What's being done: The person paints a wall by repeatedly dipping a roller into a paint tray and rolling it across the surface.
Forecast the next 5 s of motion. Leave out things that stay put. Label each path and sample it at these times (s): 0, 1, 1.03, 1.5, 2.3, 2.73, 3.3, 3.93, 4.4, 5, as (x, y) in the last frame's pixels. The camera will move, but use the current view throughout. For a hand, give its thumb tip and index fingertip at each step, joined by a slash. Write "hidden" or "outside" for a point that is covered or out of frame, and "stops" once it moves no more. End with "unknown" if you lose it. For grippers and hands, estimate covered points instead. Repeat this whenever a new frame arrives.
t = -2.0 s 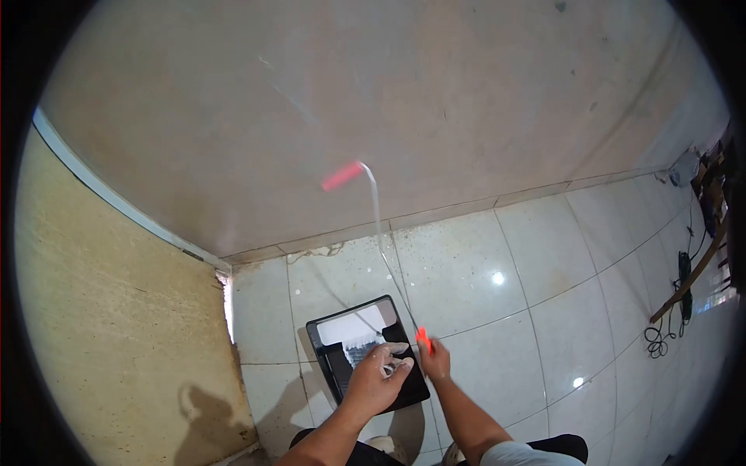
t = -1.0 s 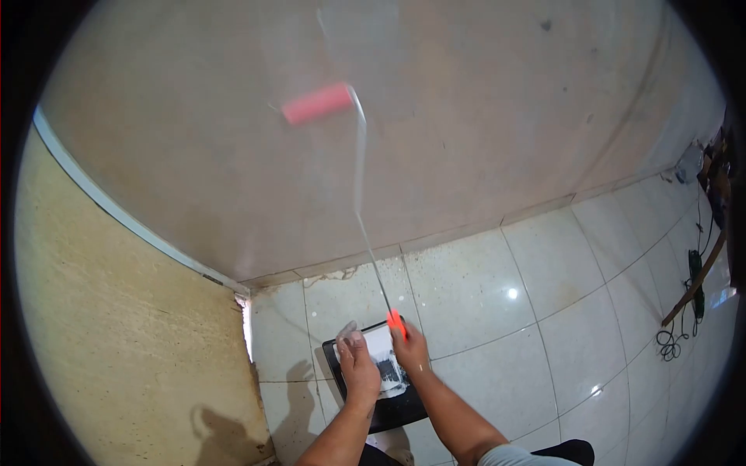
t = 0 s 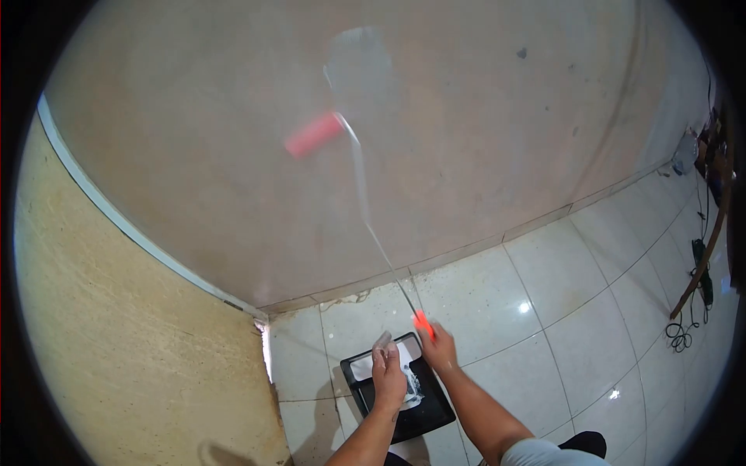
pink paint roller with orange handle: (369, 227) (386, 158) (400, 188) (393, 135) (371, 113) (384, 137) (409, 227) (364, 181) (400, 273) (412, 308)
left hand: (387, 345)/(387, 335) (405, 343)/(409, 337) (404, 342)/(409, 336) (413, 355)/(416, 353) (372, 414)/(373, 401) (359, 439)/(364, 429) (351, 439)/(354, 429) (361, 441)/(363, 432) (368, 442)/(370, 431) (403, 430)/(404, 421)
right hand: (418, 328)/(421, 329) (430, 297)/(431, 304) (437, 314)/(437, 319) (446, 284)/(446, 295) (442, 288)/(443, 291) (430, 296)/(426, 293) (444, 346)/(445, 351) (424, 321)/(425, 321) (430, 366)/(431, 368) (435, 390)/(439, 399)

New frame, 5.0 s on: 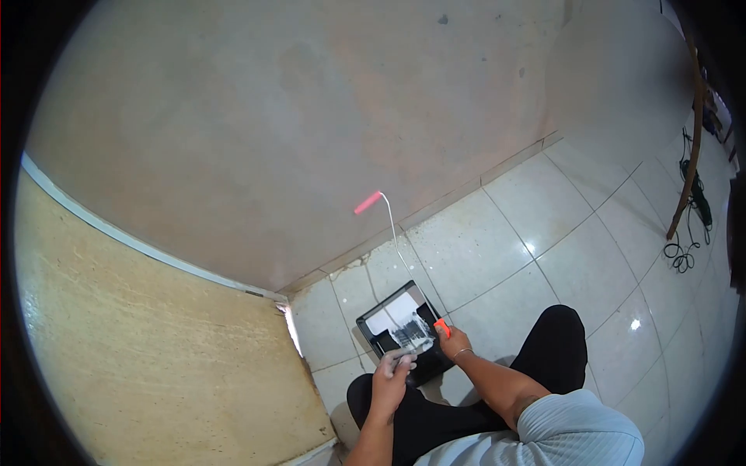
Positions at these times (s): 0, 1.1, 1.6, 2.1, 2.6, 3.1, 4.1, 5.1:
pink paint roller with orange handle: (402, 256) (409, 245) (393, 249) (378, 255) (379, 261) (350, 250) (443, 312) (573, 277)
black paint tray: (407, 333) (407, 333) (407, 333) (407, 333) (407, 333) (407, 333) (411, 333) (519, 255)
left hand: (404, 357)/(405, 351) (432, 338)/(429, 333) (424, 338)/(422, 333) (422, 337)/(420, 333) (422, 336)/(420, 331) (409, 332)/(413, 327) (377, 349)/(372, 345) (490, 282)/(480, 276)
right hand: (436, 326)/(444, 335) (418, 287)/(426, 294) (399, 293)/(406, 299) (385, 300)/(392, 308) (380, 304)/(386, 313) (377, 343)/(387, 347) (498, 384)/(510, 388) (615, 350)/(621, 342)

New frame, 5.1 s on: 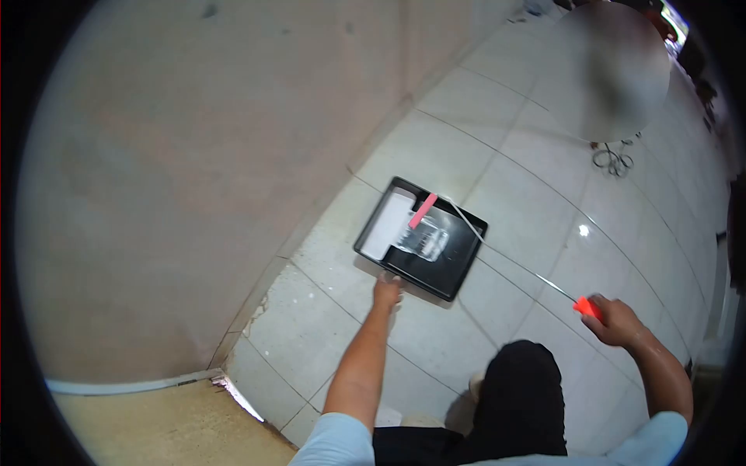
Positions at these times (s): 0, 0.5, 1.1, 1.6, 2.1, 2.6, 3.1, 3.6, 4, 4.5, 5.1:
pink paint roller with orange handle: (495, 249) (465, 248) (472, 252) (489, 264) (499, 269) (486, 259) (477, 255) (485, 252) (478, 260) (431, 209) (265, 200)
left hand: (400, 281)/(387, 276) (377, 358)/(370, 345) (386, 363)/(377, 350) (384, 363)/(376, 351) (375, 366)/(367, 354) (366, 362)/(357, 348) (368, 367)/(358, 353) unknown
right hand: (584, 320)/(589, 304) (532, 286)/(530, 271) (538, 291)/(537, 276) (561, 310)/(561, 295) (567, 315)/(567, 300) (560, 303)/(560, 288) (547, 294)/(547, 280) (559, 295)/(558, 281) (555, 302)/(556, 291) (537, 301)/(535, 277) (363, 303)/(362, 276)

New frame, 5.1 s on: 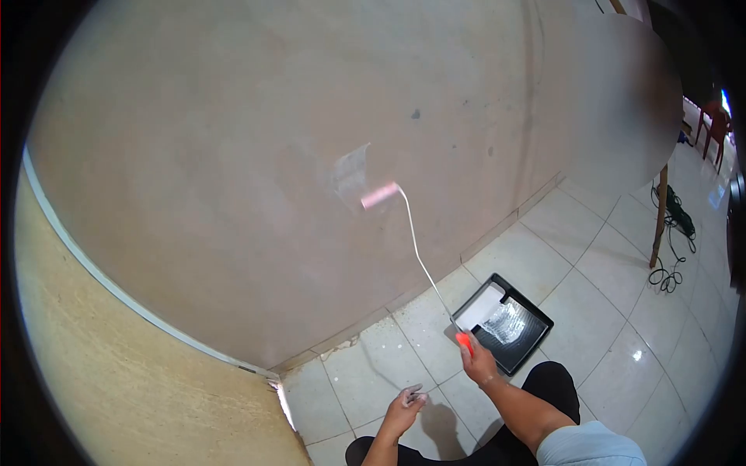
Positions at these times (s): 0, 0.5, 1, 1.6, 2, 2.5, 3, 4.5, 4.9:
pink paint roller with orange handle: (420, 260) (402, 258) (361, 228) (347, 239) (305, 233) (333, 230) (305, 192) (358, 307) (368, 310)
left hand: (425, 396)/(421, 387) (423, 385)/(418, 378) (421, 374)/(417, 367) (390, 367)/(390, 365) (375, 365)/(378, 363) (374, 370)/(377, 367) (372, 364)/(377, 361) (355, 373)/(361, 370) (358, 371)/(364, 368)
right hand: (462, 344)/(465, 327) (447, 340)/(450, 325) (414, 328)/(418, 311) (403, 329)/(406, 311) (379, 333)/(381, 317) (387, 335)/(392, 320) (365, 313)/(368, 296) (400, 373)/(404, 361) (414, 370)/(417, 357)

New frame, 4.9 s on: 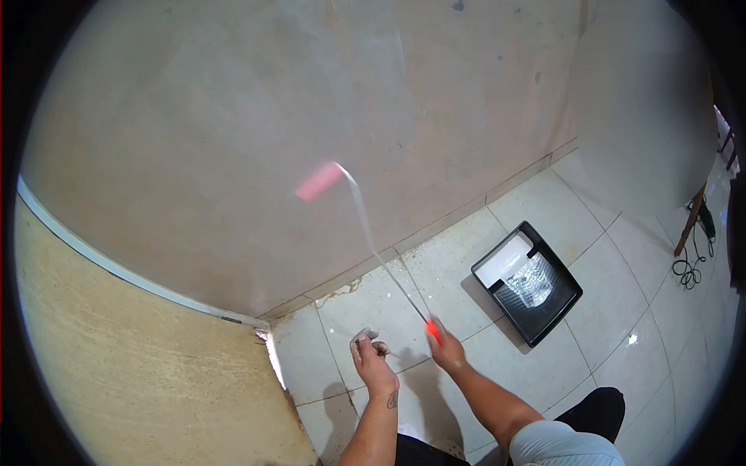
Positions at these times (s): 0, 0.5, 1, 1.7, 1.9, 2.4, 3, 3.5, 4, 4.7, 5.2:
pink paint roller with orange handle: (375, 253) (383, 178) (413, 244) (445, 259) (435, 242) (413, 205) (369, 84) outside hidden hidden hidden
left hand: (359, 337)/(368, 333) (378, 335)/(385, 330) (391, 329)/(398, 324) (438, 358)/(438, 357) (429, 410)/(428, 409) outside (213, 460)/(220, 449) (178, 399)/(200, 400) (110, 299)/(146, 298) (90, 281)/(125, 281) (130, 384)/(151, 383)
right hand: (427, 334)/(432, 316) (436, 310)/(439, 293) (461, 338)/(465, 322) (487, 358)/(503, 356) (458, 312)/(474, 322) (441, 265)/(453, 278) (410, 108)/(433, 129) unknown

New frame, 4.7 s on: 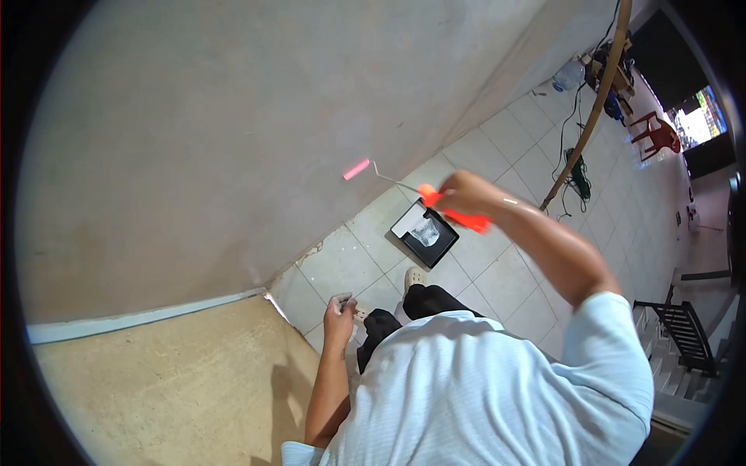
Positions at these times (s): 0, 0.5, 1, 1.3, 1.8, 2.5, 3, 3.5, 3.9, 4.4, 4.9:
pink paint roller with orange handle: (395, 182) (380, 173) (365, 190) (349, 208) (330, 228) (399, 153) (386, 149) (342, 172) (320, 178) (262, 220) (318, 251)
left hand: (351, 302)/(349, 297) (337, 326)/(335, 324) (335, 314)/(332, 310) (345, 307)/(343, 304) (438, 311)/(434, 275) (632, 329)/(656, 308) (525, 151)/(547, 153) (510, 155)/(502, 131) (583, 239)/(576, 211) (480, 258)/(454, 277) (420, 338)/(425, 328)
right hand: (441, 207)/(446, 209) (480, 219)/(473, 211) (477, 275)/(470, 250) (420, 255)/(424, 238) (402, 278)/(394, 254) (485, 196)/(481, 193) (444, 153)/(442, 155) (391, 159)/(393, 156) (386, 179)/(384, 170) (323, 217)/(327, 209) (387, 275)/(372, 294)

